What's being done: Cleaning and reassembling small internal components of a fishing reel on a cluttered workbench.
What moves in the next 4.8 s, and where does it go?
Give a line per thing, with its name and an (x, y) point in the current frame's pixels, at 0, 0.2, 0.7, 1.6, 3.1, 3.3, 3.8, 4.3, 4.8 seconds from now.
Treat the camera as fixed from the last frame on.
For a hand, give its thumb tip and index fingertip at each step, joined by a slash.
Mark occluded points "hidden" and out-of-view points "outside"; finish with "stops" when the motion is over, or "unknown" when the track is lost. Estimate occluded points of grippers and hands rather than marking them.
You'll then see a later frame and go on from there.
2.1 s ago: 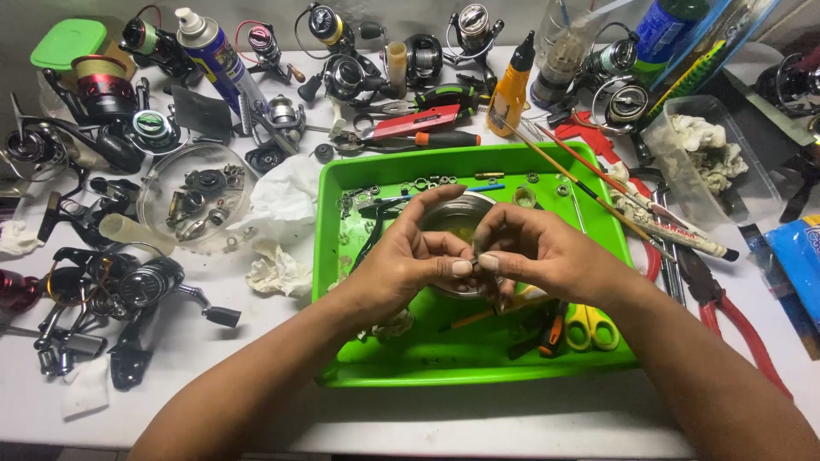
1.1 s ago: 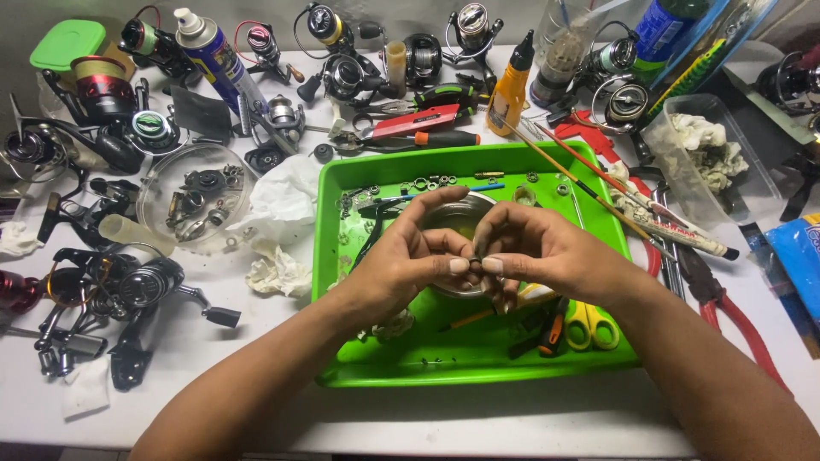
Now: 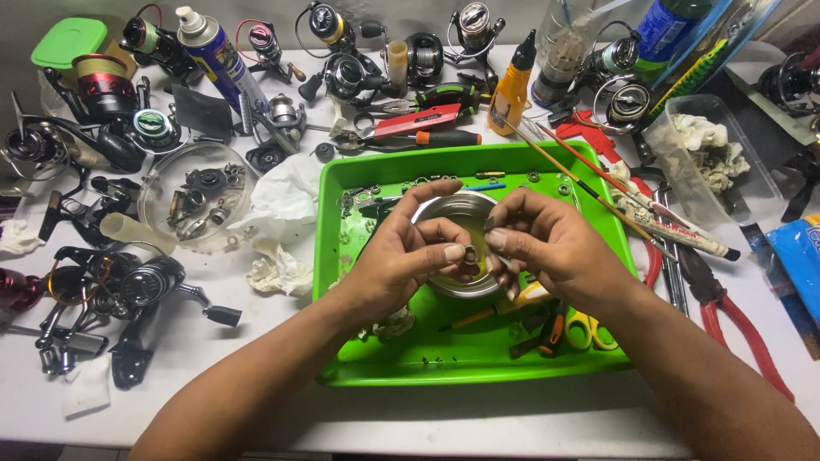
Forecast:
thin metal blade: hidden (489, 260) (488, 276) (489, 276) (491, 281) (495, 285) (484, 276) (491, 255) (478, 268)
left hand: (457, 250)/(454, 186) (453, 244)/(450, 185) (457, 247)/(449, 189) (459, 250)/(453, 191) (467, 264)/(462, 189) (467, 264)/(463, 188) (465, 258)/(457, 187) (452, 242)/(441, 177) (457, 247)/(445, 179)
right hand: (491, 239)/(484, 233) (487, 241)/(482, 232) (475, 250)/(468, 236) (477, 249)/(465, 243) (477, 259)/(468, 253) (481, 259)/(470, 253) (477, 254)/(466, 243) (493, 240)/(490, 230) (477, 253)/(469, 236)

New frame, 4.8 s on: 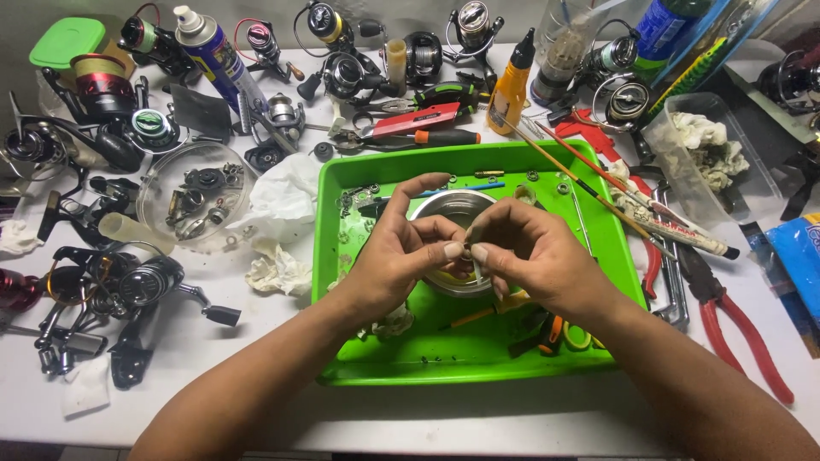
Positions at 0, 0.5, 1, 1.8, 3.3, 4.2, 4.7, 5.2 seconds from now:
left hand: (455, 246)/(443, 178) (455, 248)/(445, 178) (457, 250)/(448, 182) (458, 253)/(450, 185) (458, 253)/(451, 182) (461, 256)/(452, 179) (461, 253)/(452, 179) (452, 238)/(454, 197)

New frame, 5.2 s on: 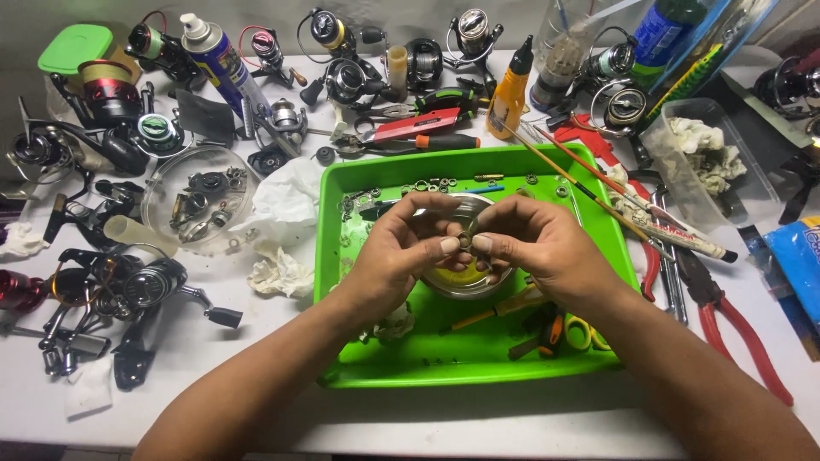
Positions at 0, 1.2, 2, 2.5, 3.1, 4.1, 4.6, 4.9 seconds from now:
small metal ball bearing: (465, 242) (474, 259) (467, 251) (469, 260) (470, 263) (461, 243) (467, 253) (469, 254)
thin metal blade: hidden hidden (477, 264) hidden hidden (476, 232) (462, 238) (463, 239)
left hand: (452, 241)/(453, 200) (476, 264)/(475, 260) (462, 252)/(463, 251) (466, 257)/(464, 261) (467, 260)/(464, 261) (455, 238)/(457, 244) (465, 256)/(463, 256) (466, 257)/(465, 258)
right hand: (478, 241)/(473, 227) (481, 248)/(474, 237) (474, 244)/(470, 246) (471, 263)/(469, 264) (473, 268)/(468, 266) (483, 237)/(475, 230) (472, 249)/(469, 264) (474, 247)/(472, 266)

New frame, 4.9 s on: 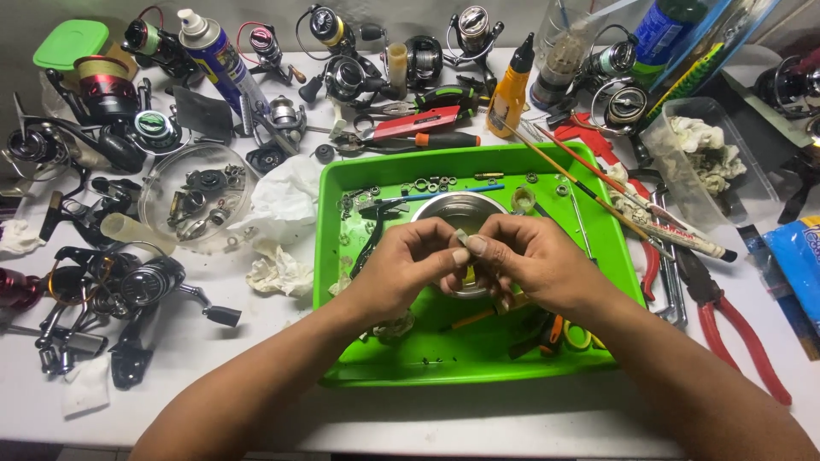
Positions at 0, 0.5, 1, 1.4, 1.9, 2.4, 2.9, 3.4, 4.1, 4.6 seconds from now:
thin metal blade: (464, 238) (465, 237) (465, 235) (466, 236) (464, 237) (465, 233) (466, 236) (464, 236) (466, 235) (477, 226)
left hand: (467, 256)/(466, 257) (467, 253)/(464, 256) (467, 249)/(466, 252) (463, 246)/(462, 249) (465, 248)/(462, 250) (465, 246)/(464, 247) (463, 246)/(464, 246) (466, 250)/(465, 250) (464, 246)/(463, 249) (458, 239)/(459, 243)
right hand: (475, 246)/(473, 266) (474, 239)/(473, 259) (473, 237)/(470, 256) (474, 239)/(466, 255) (473, 238)/(468, 256) (475, 236)/(467, 251) (472, 240)/(466, 251) (474, 238)/(469, 254) (476, 237)/(468, 252) (484, 223)/(477, 230)

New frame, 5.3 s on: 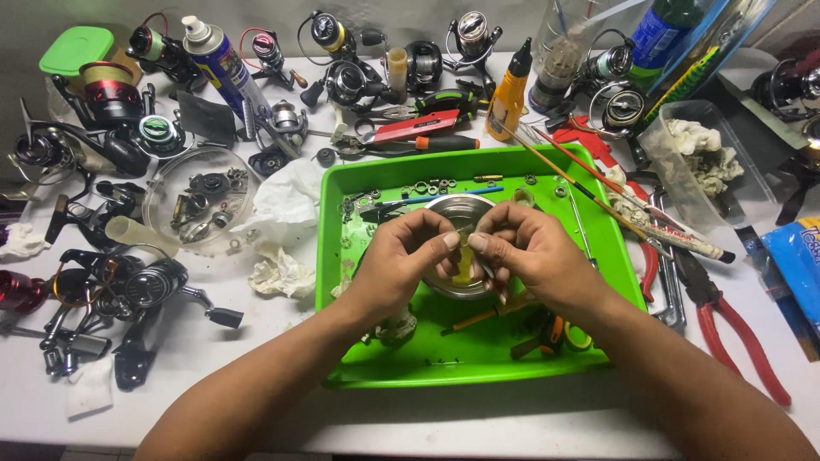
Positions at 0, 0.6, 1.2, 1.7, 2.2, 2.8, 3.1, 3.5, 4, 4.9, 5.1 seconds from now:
small metal ball bearing: (463, 238) (465, 242) (469, 250) (468, 248) (459, 228) (465, 238) (473, 256) (476, 260) (475, 259) (464, 235) (462, 231)
thin metal blade: (484, 264) (488, 270) (486, 274) (487, 273) hidden hidden hidden hidden hidden (487, 226) (485, 238)
left hand: (459, 239)/(458, 240) (461, 248)/(462, 248) (466, 250)/(465, 253) (464, 249)/(466, 250) (449, 226)/(454, 231) (459, 239)/(461, 241) (467, 257)/(466, 257) (471, 260)/(470, 261) (471, 262)/(471, 264) (456, 238)/(462, 240) (455, 235)/(458, 237)
right hand: (475, 239)/(475, 239) (468, 236)/(464, 246) (474, 244)/(470, 257) (474, 251)/(469, 256) (478, 236)/(474, 232) (468, 251)/(467, 247) (471, 272)/(471, 269) (478, 276)/(477, 276) (473, 278)/(473, 276) (497, 223)/(488, 222) (493, 230)/(488, 219)

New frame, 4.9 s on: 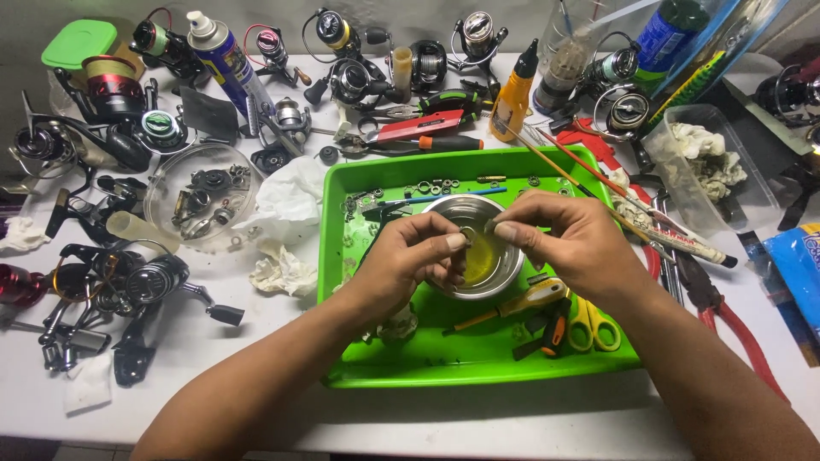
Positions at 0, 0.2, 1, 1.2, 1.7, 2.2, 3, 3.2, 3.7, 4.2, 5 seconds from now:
small metal ball bearing: (468, 236) (465, 232) (472, 246) (470, 245) (471, 244) (470, 242) (472, 245) (471, 242) (471, 247) (475, 255) (481, 286)
thin metal blade: (491, 227) (488, 239) (473, 228) (473, 234) (472, 231) (470, 230) (469, 232) (469, 234) (470, 239) (474, 247) hidden
left hand: (459, 239)/(465, 241) (458, 235)/(461, 237) (470, 252)/(470, 252) (467, 251)/(468, 253) (467, 247)/(468, 251) (467, 247)/(468, 249) (470, 252)/(471, 254) (467, 247)/(469, 250) (468, 251)/(471, 252) (470, 256)/(473, 260) (475, 287)/(473, 291)
right hand: (501, 224)/(492, 222) (497, 231)/(492, 219) (479, 237)/(475, 250) (478, 245)/(473, 251) (477, 238)/(470, 251) (476, 236)/(470, 252) (476, 234)/(471, 254) (475, 238)/(472, 252) (477, 246)/(473, 256) (480, 256)/(475, 264) (488, 295)/(492, 304)

